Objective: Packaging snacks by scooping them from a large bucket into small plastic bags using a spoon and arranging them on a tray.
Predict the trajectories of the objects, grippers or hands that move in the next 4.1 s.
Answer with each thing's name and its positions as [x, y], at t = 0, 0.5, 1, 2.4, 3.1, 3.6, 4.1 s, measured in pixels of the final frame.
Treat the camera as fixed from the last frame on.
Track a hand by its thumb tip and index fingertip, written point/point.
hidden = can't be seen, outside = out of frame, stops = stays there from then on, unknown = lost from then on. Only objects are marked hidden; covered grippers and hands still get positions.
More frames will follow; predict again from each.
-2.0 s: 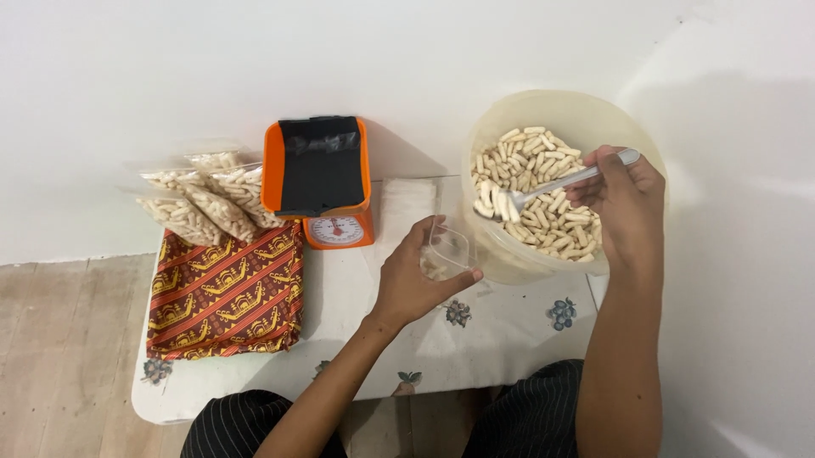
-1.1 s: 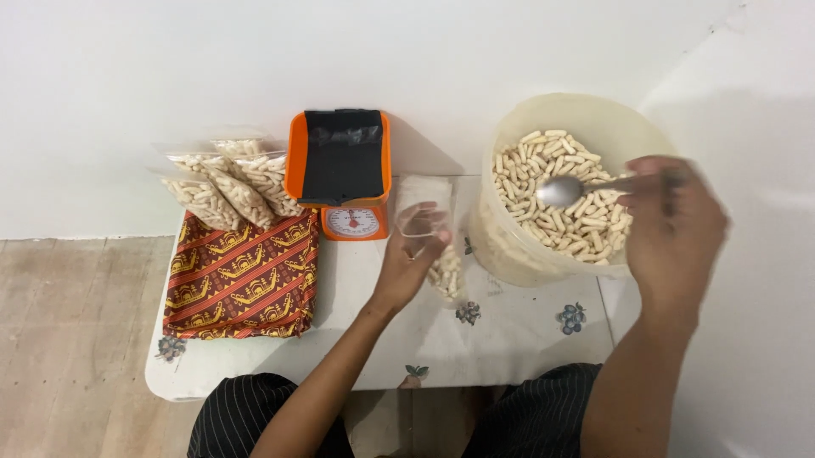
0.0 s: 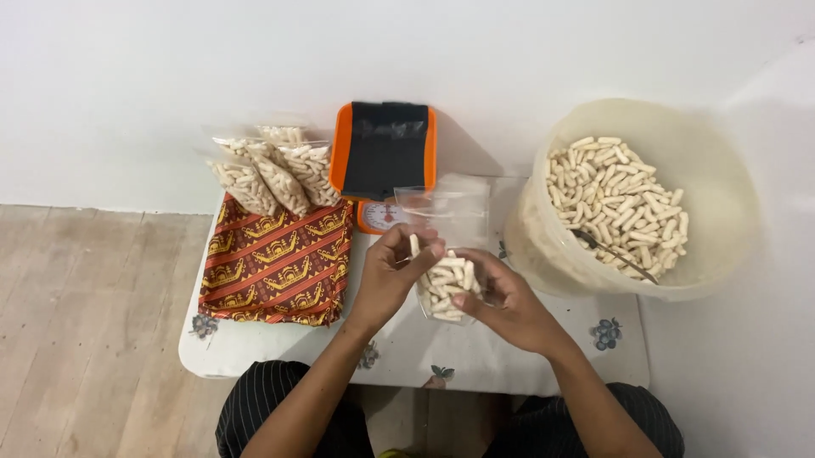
small clear plastic bag of snacks: [443, 265] [461, 270] [467, 271] [465, 276] [456, 273] [455, 265] [453, 262]
left hand: [443, 252]/[436, 234] [445, 254]/[446, 256] [438, 248]/[450, 248] [449, 265]/[449, 259] [442, 258]/[442, 249] [439, 256]/[437, 244] [437, 254]/[436, 244]
right hand: [455, 299]/[451, 254] [479, 264]/[465, 262] [488, 262]/[474, 259] [489, 265]/[484, 268] [496, 265]/[483, 271] [459, 306]/[457, 272] [454, 323]/[457, 264]

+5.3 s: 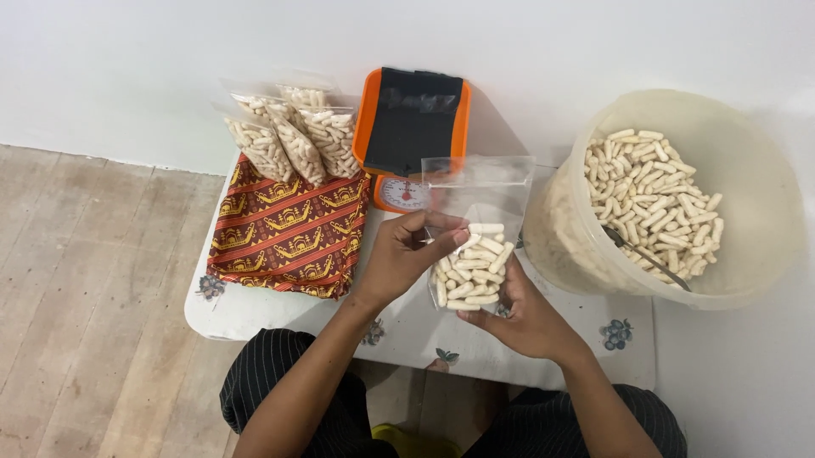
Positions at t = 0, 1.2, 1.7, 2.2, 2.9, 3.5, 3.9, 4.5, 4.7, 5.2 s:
metal spoon: [643, 254] [643, 254] [643, 254] [643, 254] [643, 254] [643, 254] [640, 246] [648, 233] [636, 226] [662, 242]
small clear plastic bag of snacks: [472, 242] [458, 244] [478, 265] [484, 270] [463, 240] [456, 235] [463, 240] [464, 244] [466, 251] [468, 251]
left hand: [461, 241]/[459, 224] [464, 233]/[461, 224] [478, 254]/[483, 244] [479, 262]/[478, 253] [508, 272]/[440, 190] [489, 270]/[445, 188] [486, 271]/[458, 194] [492, 278]/[459, 199] [493, 281]/[464, 205] [493, 279]/[464, 204]
right hand: [471, 318]/[480, 250] [452, 341]/[521, 220] [506, 263]/[500, 255] [513, 263]/[505, 253] [472, 266]/[471, 257] [551, 263]/[578, 234] [655, 253]/[649, 258] [677, 223]/[681, 227] [648, 228]/[640, 226] [687, 227]/[682, 236]

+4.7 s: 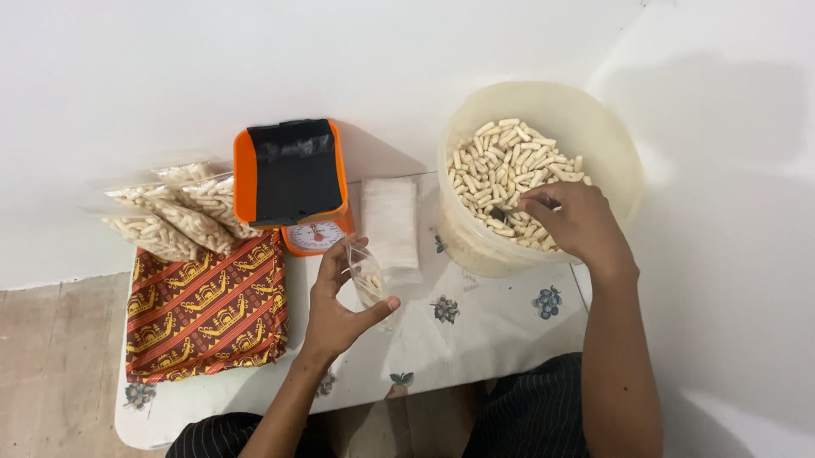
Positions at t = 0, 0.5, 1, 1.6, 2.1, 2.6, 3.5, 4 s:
metal spoon: [522, 207] [552, 214] [524, 209] [529, 191] [539, 189] [521, 224] [521, 206] [525, 199]
small clear plastic bag of snacks: [369, 281] [370, 281] [375, 290] [396, 300] [432, 282] [455, 272] [425, 274] [421, 278]
left hand: [401, 303]/[356, 236] [401, 301]/[355, 236] [406, 308]/[363, 241] [427, 314]/[387, 248] [468, 294]/[424, 231] [486, 293]/[441, 228] [457, 296]/[417, 234] [454, 294]/[413, 234]
right hand: [529, 207]/[525, 207] [564, 196]/[567, 204] [544, 195]/[538, 190] [567, 169]/[560, 168] [593, 167]/[585, 162] [563, 196]/[553, 183] [544, 193]/[536, 191] [557, 177]/[549, 178]

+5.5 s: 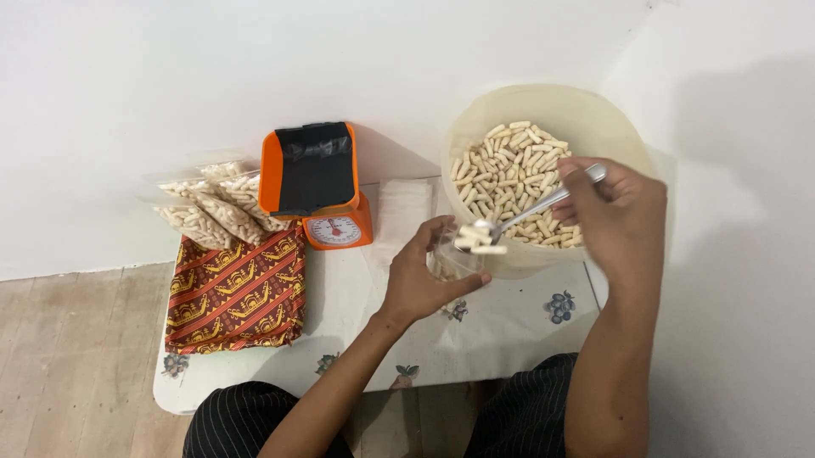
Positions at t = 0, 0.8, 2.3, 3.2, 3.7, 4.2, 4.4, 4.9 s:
metal spoon: [530, 211] [526, 214] [480, 227] stops
small clear plastic bag of snacks: [452, 261] [383, 279] [390, 293] [387, 293] [393, 274] [399, 267] [400, 267] [408, 266]
left hand: [485, 283]/[451, 220] [394, 279]/[373, 230] [375, 276]/[373, 266] [374, 276]/[371, 269] [357, 275]/[378, 248] [399, 313]/[395, 264] [404, 323]/[402, 270] [405, 329]/[401, 264]
right hand: [566, 172]/[565, 165] [537, 210]/[537, 210] [405, 268]/[394, 265] [404, 271]/[398, 270] [417, 248]/[406, 251] [416, 239]/[405, 245] [413, 237]/[403, 242] [432, 235]/[424, 239]

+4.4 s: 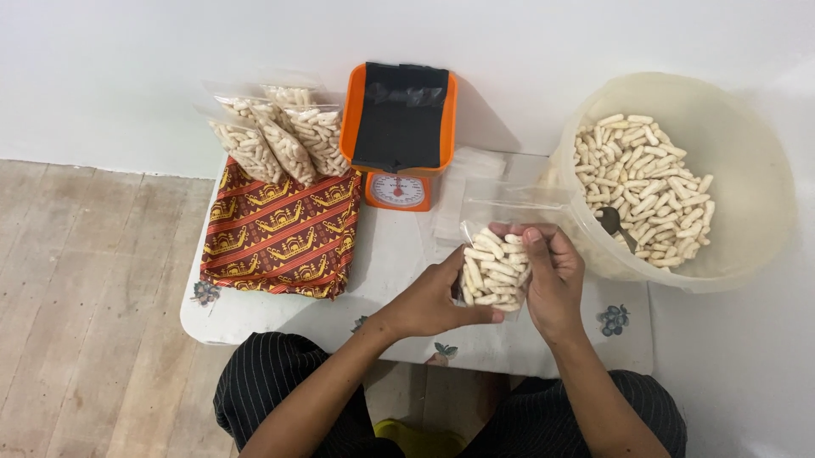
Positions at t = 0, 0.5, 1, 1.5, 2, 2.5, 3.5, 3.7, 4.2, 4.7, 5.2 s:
small clear plastic bag of snacks: [499, 254] [502, 254] [503, 253] [500, 253] [510, 244] [520, 229] [514, 230] [512, 234] [474, 267] stops
left hand: [495, 315]/[491, 256] [493, 321]/[490, 249] [491, 310]/[489, 246] [488, 307]/[488, 244] [490, 296]/[489, 263] [466, 249]/[486, 261] [453, 240]/[471, 261] [457, 238]/[473, 267] [459, 249]/[459, 236] [458, 249]/[461, 242] [462, 254]/[462, 246]
right hand: [529, 226]/[508, 228] [540, 225]/[521, 228] [537, 228]/[519, 227] [536, 230]/[518, 227] [555, 228]/[540, 221] [549, 229]/[535, 215] [547, 237]/[525, 234] [548, 238]/[529, 237] [497, 260]/[484, 255] stops

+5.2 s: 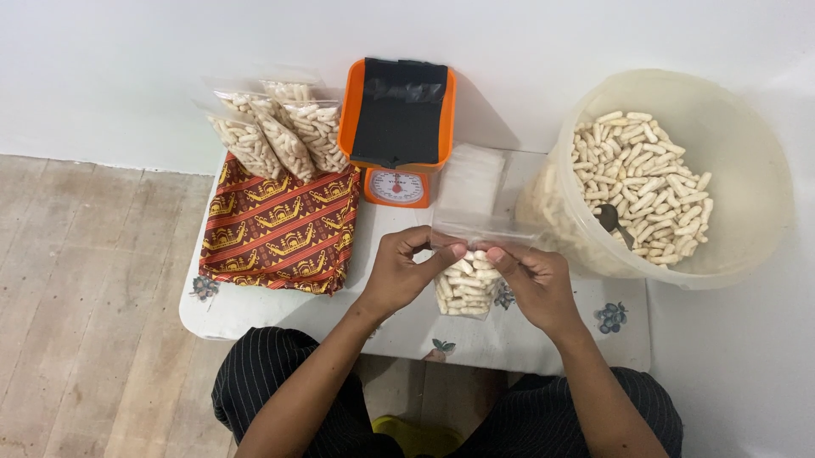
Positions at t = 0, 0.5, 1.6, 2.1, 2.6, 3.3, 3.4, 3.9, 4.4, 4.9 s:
metal spoon: [619, 229] [619, 229] [619, 229] [619, 229] [619, 229] [613, 218] [619, 219] [702, 164] [647, 197] [633, 192]
small clear plastic bag of snacks: [472, 270] [482, 260] [466, 265] [435, 236] [432, 235] [433, 232] [433, 232] [436, 234] [440, 237] [473, 238]
left hand: [461, 252]/[461, 244] [453, 249]/[451, 234] [462, 251]/[457, 244] [476, 252]/[408, 186] [479, 266]/[420, 188] [475, 256]/[425, 186] [473, 257]/[425, 187] [473, 259]/[430, 191] [476, 260]/[435, 193] [509, 266]/[474, 191]
right hand: [500, 254]/[483, 252] [508, 244]/[491, 237] [488, 254]/[475, 243] [435, 282]/[455, 242] [426, 280]/[445, 238] [599, 223]/[598, 225] [606, 229]/[607, 229] [735, 158]/[711, 157] [680, 184]/[663, 188] [681, 171]/[661, 175]

